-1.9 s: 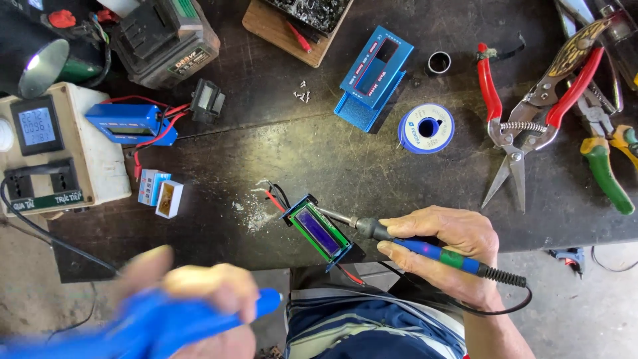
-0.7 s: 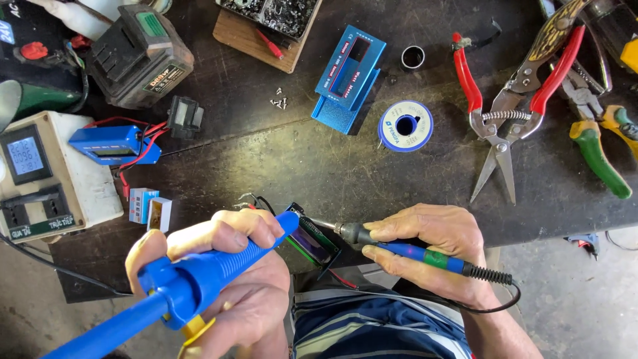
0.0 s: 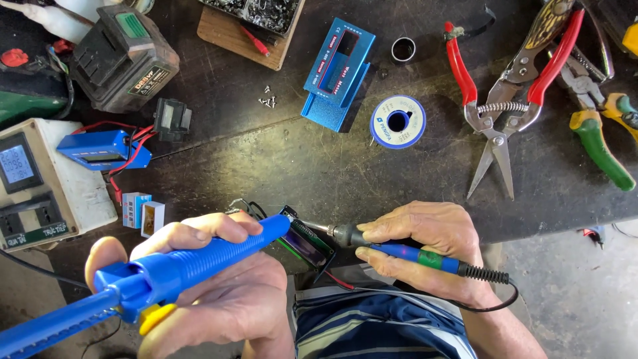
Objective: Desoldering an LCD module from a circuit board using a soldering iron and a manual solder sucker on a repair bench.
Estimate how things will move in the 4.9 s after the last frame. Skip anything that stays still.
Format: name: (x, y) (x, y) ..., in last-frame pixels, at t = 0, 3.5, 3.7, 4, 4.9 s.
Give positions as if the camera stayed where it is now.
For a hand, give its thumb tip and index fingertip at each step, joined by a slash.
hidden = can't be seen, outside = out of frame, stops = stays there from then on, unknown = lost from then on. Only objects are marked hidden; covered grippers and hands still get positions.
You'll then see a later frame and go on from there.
blue soldering iron: (399, 251) (394, 261) (392, 266) (389, 271) (385, 273)
blue and yellow solder sucker: (150, 279) outside outside outside outside
left hand: outside/(104, 253) (208, 357)/outside outside outside outside/(109, 351)
right hand: (356, 254)/(364, 239) (360, 264)/(365, 251) (359, 271)/(361, 258) (356, 274)/(360, 261) (351, 278)/(353, 262)

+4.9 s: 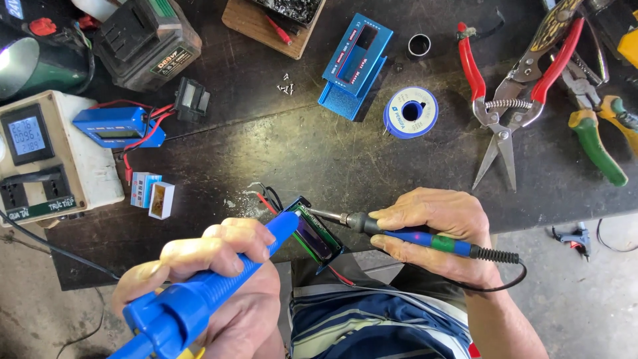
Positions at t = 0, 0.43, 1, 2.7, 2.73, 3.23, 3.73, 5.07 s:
blue soldering iron: (409, 236) (410, 235) (411, 232) (449, 205) (445, 206) (416, 226) (393, 233) (394, 232)
blue and yellow solder sucker: (179, 311) (181, 306) (192, 292) (267, 333) (267, 332) (259, 297) (234, 337) (146, 320)
left hand: (179, 330)/(161, 276) (163, 304)/(160, 276) (220, 354)/(178, 260) (266, 322)/(273, 335) (266, 322)/(273, 335) (284, 289)/(277, 304) (236, 320)/(232, 330) (89, 338)/(119, 339)
right hand: (374, 243)/(378, 226) (376, 242)/(379, 226) (375, 238)/(380, 223) (425, 205)/(444, 186) (424, 206)/(443, 186) (385, 233)/(395, 214) (366, 239)/(367, 224) (365, 243)/(370, 225)

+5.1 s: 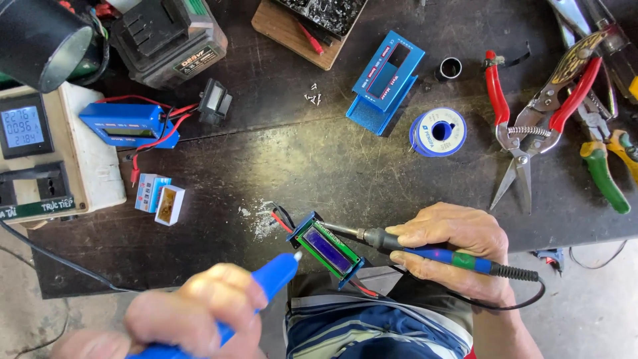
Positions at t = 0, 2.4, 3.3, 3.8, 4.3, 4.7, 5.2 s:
blue soldering iron: (424, 251) (457, 257) (425, 257) stops
blue and yellow solder sucker: (189, 344) (257, 323) (239, 326) (202, 341) outside (209, 354) (215, 338)
left hand: outside (276, 314)/(268, 330) (281, 307)/(281, 315) (207, 317)/(234, 323) (175, 353)/(197, 332) outside/(154, 355) outside/(163, 343)
right hand: (393, 261)/(400, 243) (424, 261)/(439, 241) (394, 260)/(408, 250) (392, 260)/(405, 247) (390, 262)/(403, 247) stops

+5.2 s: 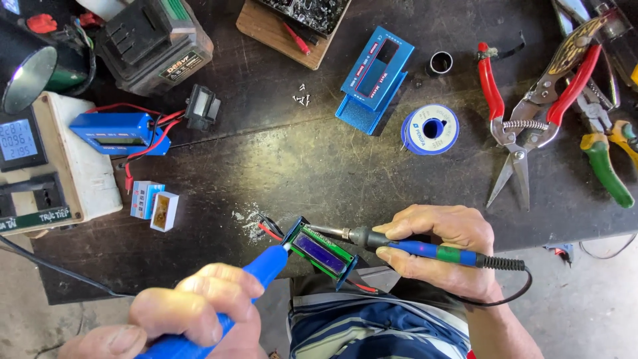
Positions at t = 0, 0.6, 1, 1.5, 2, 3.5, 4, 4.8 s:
blue and yellow solder sucker: (189, 337) (184, 331) (189, 326) (186, 322) (186, 324) (186, 324) (182, 321) (182, 321)
left hand: outside/(133, 343) (163, 339)/(171, 307) (177, 330)/(181, 301) (168, 327)/(178, 300) (177, 321)/(176, 308) (186, 324)/(181, 314) (162, 326)/(172, 301) (165, 324)/(175, 300)

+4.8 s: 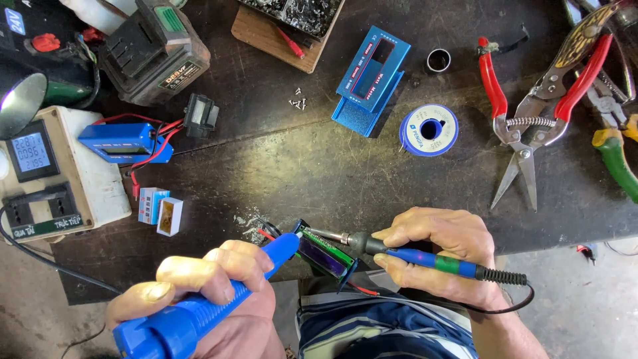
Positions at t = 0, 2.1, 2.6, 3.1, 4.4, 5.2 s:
blue soldering iron: (411, 255) (462, 235) (435, 263) (414, 261) stops
blue and yellow solder sucker: (174, 327) hidden (258, 319) hidden (184, 356) (188, 338)
right hand: (376, 258)/(383, 247) (433, 237)/(447, 217) (399, 263)/(412, 250) (384, 267)/(391, 253) stops

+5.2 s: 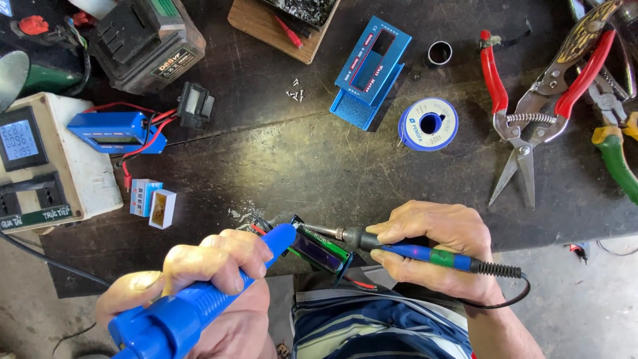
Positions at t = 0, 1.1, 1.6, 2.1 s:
blue soldering iron: (406, 250) (439, 222) (466, 228) (495, 246)
blue and yellow solder sucker: (174, 319) (218, 317) outside (277, 308)
green LCD circuit board module with wires: (318, 250) (318, 250) (318, 250) (322, 266)
left hand: (162, 318)/(160, 300) outside/(211, 293) outside/(121, 333) (317, 286)/(281, 269)
right hand: (374, 255)/(380, 242) (405, 220)/(418, 206) (428, 221)/(441, 207) (472, 237)/(450, 220)

